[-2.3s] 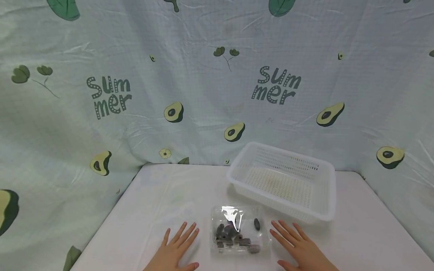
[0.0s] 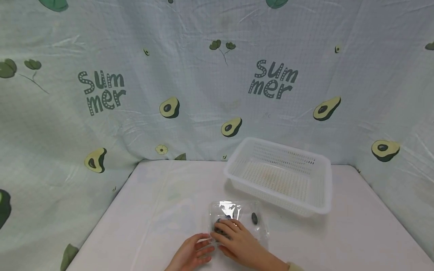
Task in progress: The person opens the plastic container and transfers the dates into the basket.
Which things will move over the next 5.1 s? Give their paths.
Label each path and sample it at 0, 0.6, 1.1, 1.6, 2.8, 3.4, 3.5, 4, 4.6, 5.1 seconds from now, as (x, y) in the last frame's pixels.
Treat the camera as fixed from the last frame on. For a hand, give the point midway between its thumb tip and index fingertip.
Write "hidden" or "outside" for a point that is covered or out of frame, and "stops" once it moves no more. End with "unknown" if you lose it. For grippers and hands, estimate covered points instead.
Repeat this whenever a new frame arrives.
right hand: (211, 241) (208, 242) (208, 243) (210, 239) (211, 240) (238, 239) (242, 239) (256, 238) (263, 238) (263, 237)

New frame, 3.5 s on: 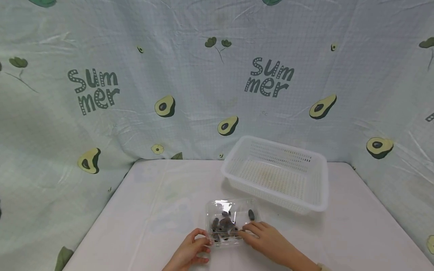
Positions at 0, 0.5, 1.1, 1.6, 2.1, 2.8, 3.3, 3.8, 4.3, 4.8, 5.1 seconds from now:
clear plastic clamshell container: (235, 224) (234, 223) (234, 223) (234, 223) (233, 223) (234, 224) (233, 224) (233, 222) (233, 218) stops
left hand: (207, 238) (206, 230) stops
right hand: (239, 238) (253, 237) (260, 237) (260, 236) (259, 235) (261, 232) (259, 222) (255, 197) (254, 183) (254, 179) (254, 176)

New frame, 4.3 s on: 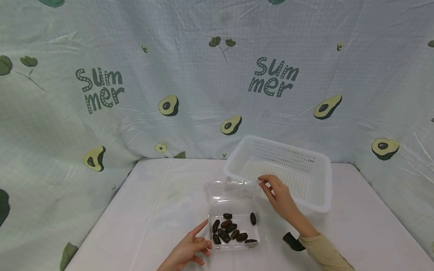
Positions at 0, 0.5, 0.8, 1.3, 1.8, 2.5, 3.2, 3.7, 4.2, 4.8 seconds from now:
left hand: (207, 230) (206, 230) (206, 229) (207, 229) (206, 228) (210, 227) (220, 226) stops
right hand: (257, 183) (257, 178) (257, 176) (261, 182) (256, 207) (242, 220) (226, 220) (225, 219) (228, 220) (232, 218)

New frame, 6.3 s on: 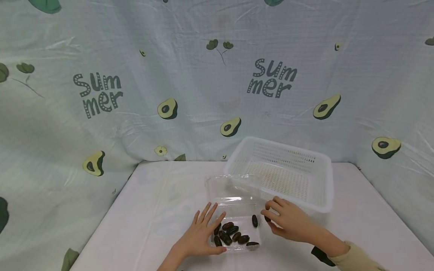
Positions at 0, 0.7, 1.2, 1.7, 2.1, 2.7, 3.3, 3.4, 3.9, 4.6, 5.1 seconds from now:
dark brown date: (267, 218) (297, 179) (291, 159) (279, 155) (278, 155) (278, 157) (277, 176) stops
right hand: (261, 216) (292, 179) (286, 159) (276, 155) (275, 156) (275, 157) (276, 158) (276, 158) (276, 160) (267, 173) (257, 198)

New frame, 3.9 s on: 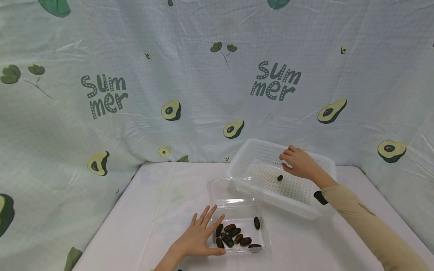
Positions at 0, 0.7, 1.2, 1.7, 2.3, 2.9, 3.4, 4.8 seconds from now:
right hand: (279, 163) (270, 176) (259, 200) (247, 222) (235, 230) (226, 233) (229, 234) (232, 228)

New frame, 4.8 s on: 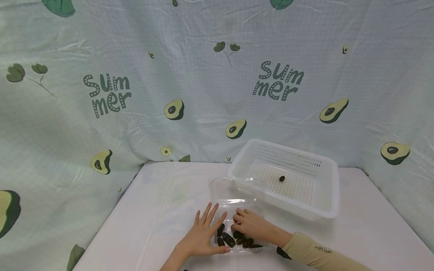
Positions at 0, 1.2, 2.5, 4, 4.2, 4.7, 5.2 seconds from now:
reddish-brown date: (237, 225) hidden hidden hidden hidden (273, 169) (273, 169)
right hand: (233, 228) (242, 223) (285, 179) (277, 159) (276, 159) (276, 159) (281, 157)

